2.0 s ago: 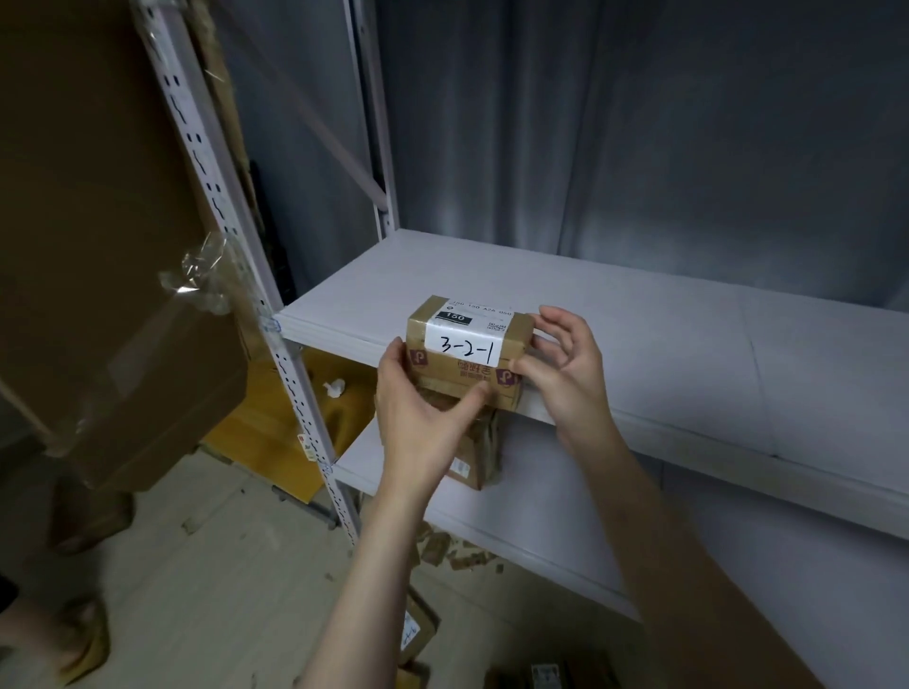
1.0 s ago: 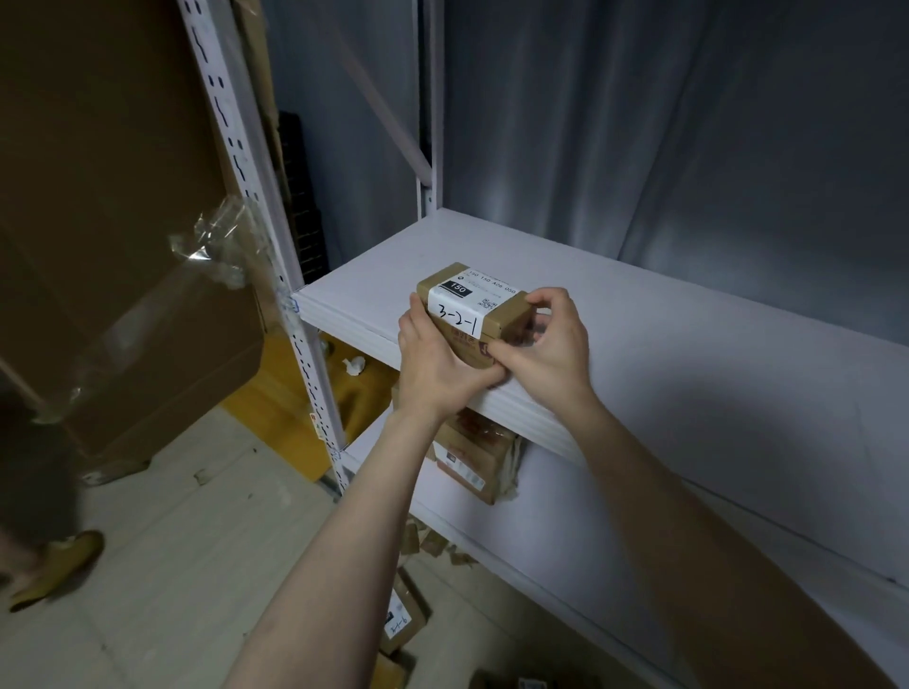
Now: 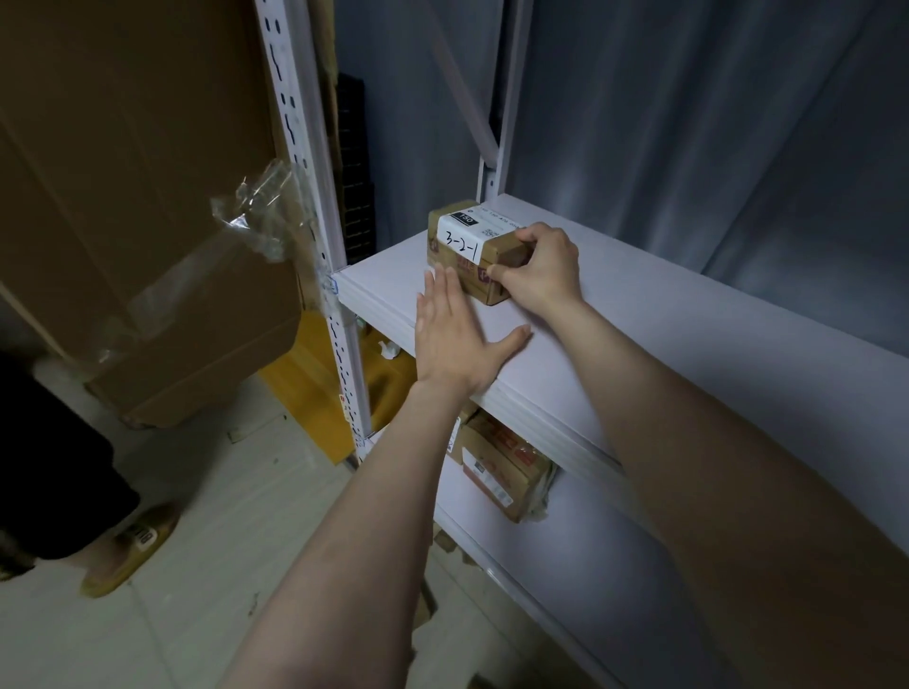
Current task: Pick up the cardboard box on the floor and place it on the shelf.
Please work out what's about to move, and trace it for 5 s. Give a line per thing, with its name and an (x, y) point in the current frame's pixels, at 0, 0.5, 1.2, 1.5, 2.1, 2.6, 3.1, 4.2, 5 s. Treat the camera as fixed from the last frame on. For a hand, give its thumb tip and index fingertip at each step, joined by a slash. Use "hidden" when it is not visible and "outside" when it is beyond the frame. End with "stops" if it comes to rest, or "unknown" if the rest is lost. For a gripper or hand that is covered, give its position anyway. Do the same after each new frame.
left hand: (526, 318)/(444, 263) (522, 316)/(447, 263) (511, 313)/(444, 270) (439, 409)/(367, 374) outside outside outside outside outside
right hand: (489, 267)/(515, 234) (482, 256)/(507, 223) (504, 334)/(527, 295) (475, 411)/(481, 378) outside outside outside outside outside

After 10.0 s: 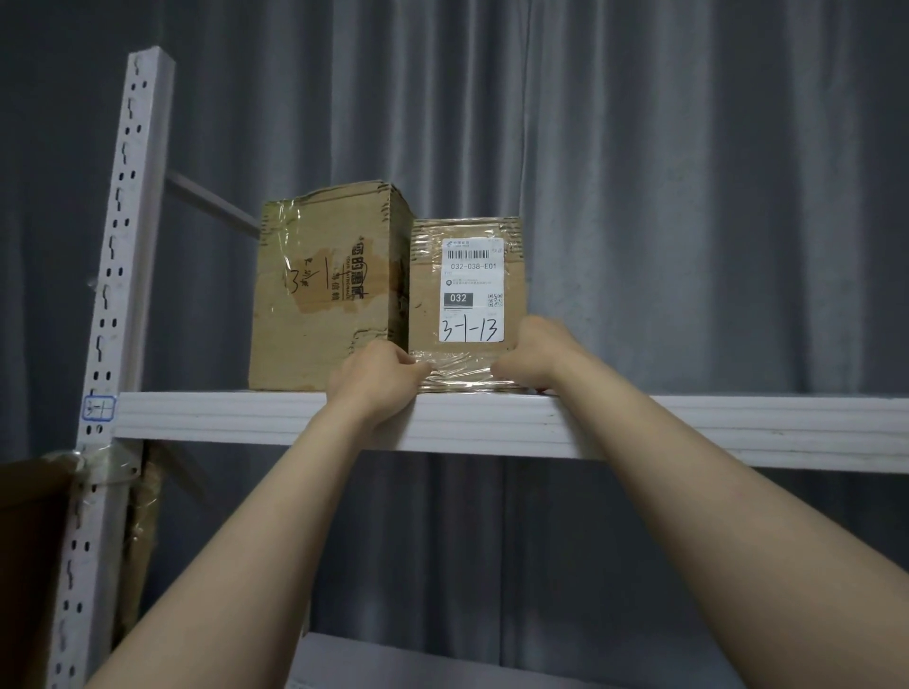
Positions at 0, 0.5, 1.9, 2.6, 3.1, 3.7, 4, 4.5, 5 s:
left hand: (428, 357)/(416, 389) (424, 358)/(412, 382) outside unknown
right hand: (508, 363)/(511, 363) (492, 358)/(514, 353) outside outside unknown

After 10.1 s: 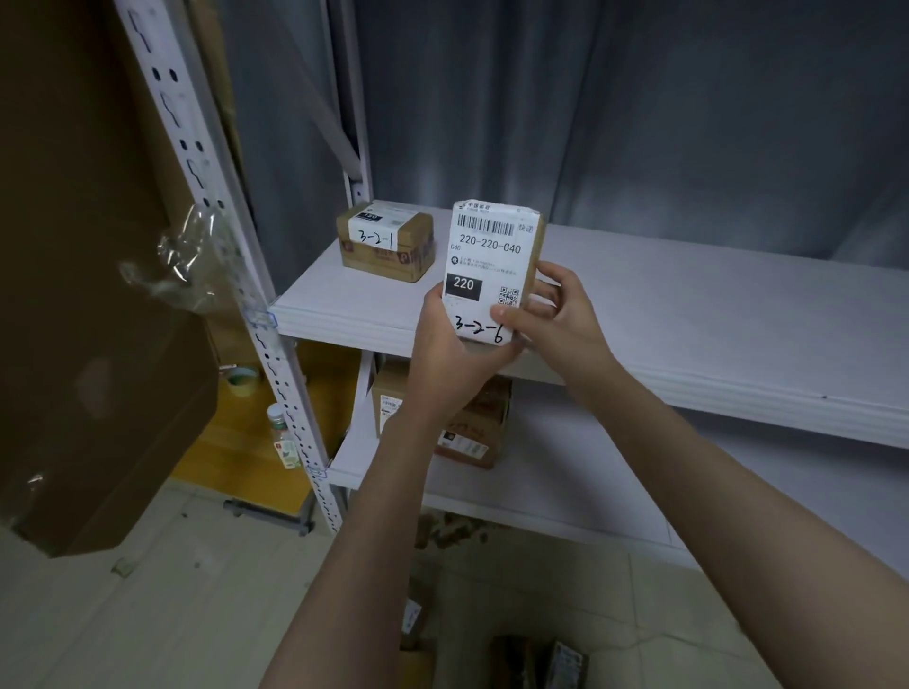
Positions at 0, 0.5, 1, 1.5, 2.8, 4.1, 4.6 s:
cardboard box labeled 3-2-6: (491, 271) (471, 253) (465, 231) (472, 234) (455, 231) (457, 234) hidden
left hand: (521, 338)/(465, 286) (493, 307)/(433, 281) (490, 278)/(426, 271) (484, 287)/(432, 270) (475, 272)/(415, 258) (479, 333)/(463, 332) (532, 567)/(533, 554)
right hand: (493, 308)/(533, 266) (489, 312)/(507, 288) (509, 323)/(505, 299) (511, 321)/(505, 303) (506, 317)/(506, 302) (540, 390)/(541, 388) (628, 585)/(623, 580)

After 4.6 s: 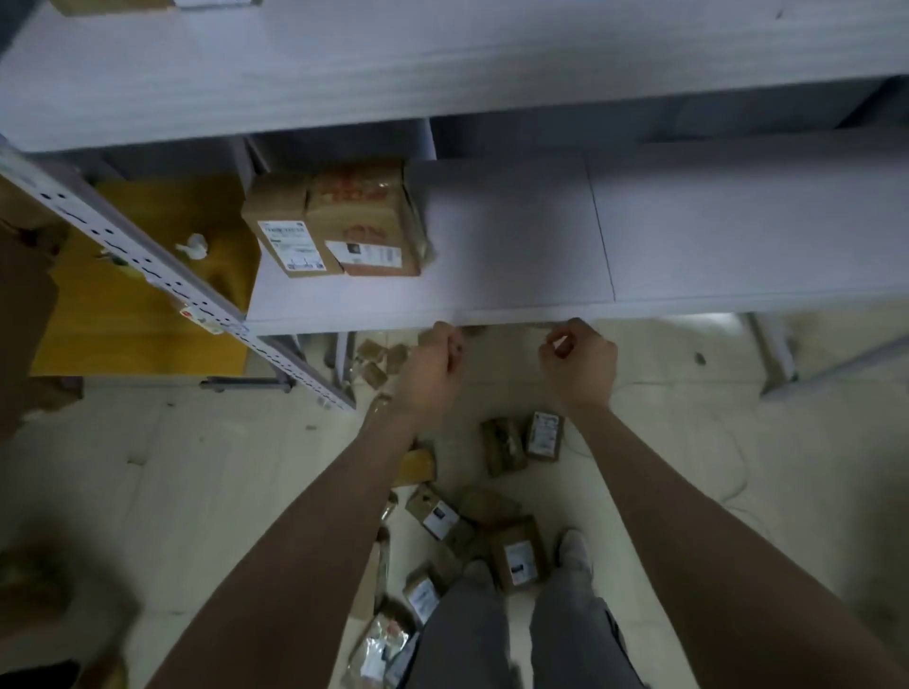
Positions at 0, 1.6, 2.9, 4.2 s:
flat cardboard box labeled 3-1-17: (517, 554) (523, 555) (657, 455) hidden
left hand: (455, 353)/(455, 341) (506, 525)/(508, 538) (575, 387)/(547, 357) (371, 454)/(309, 369)
right hand: (554, 343)/(549, 340) (537, 523)/(540, 531) (635, 422)/(650, 376) (779, 397)/(733, 307)

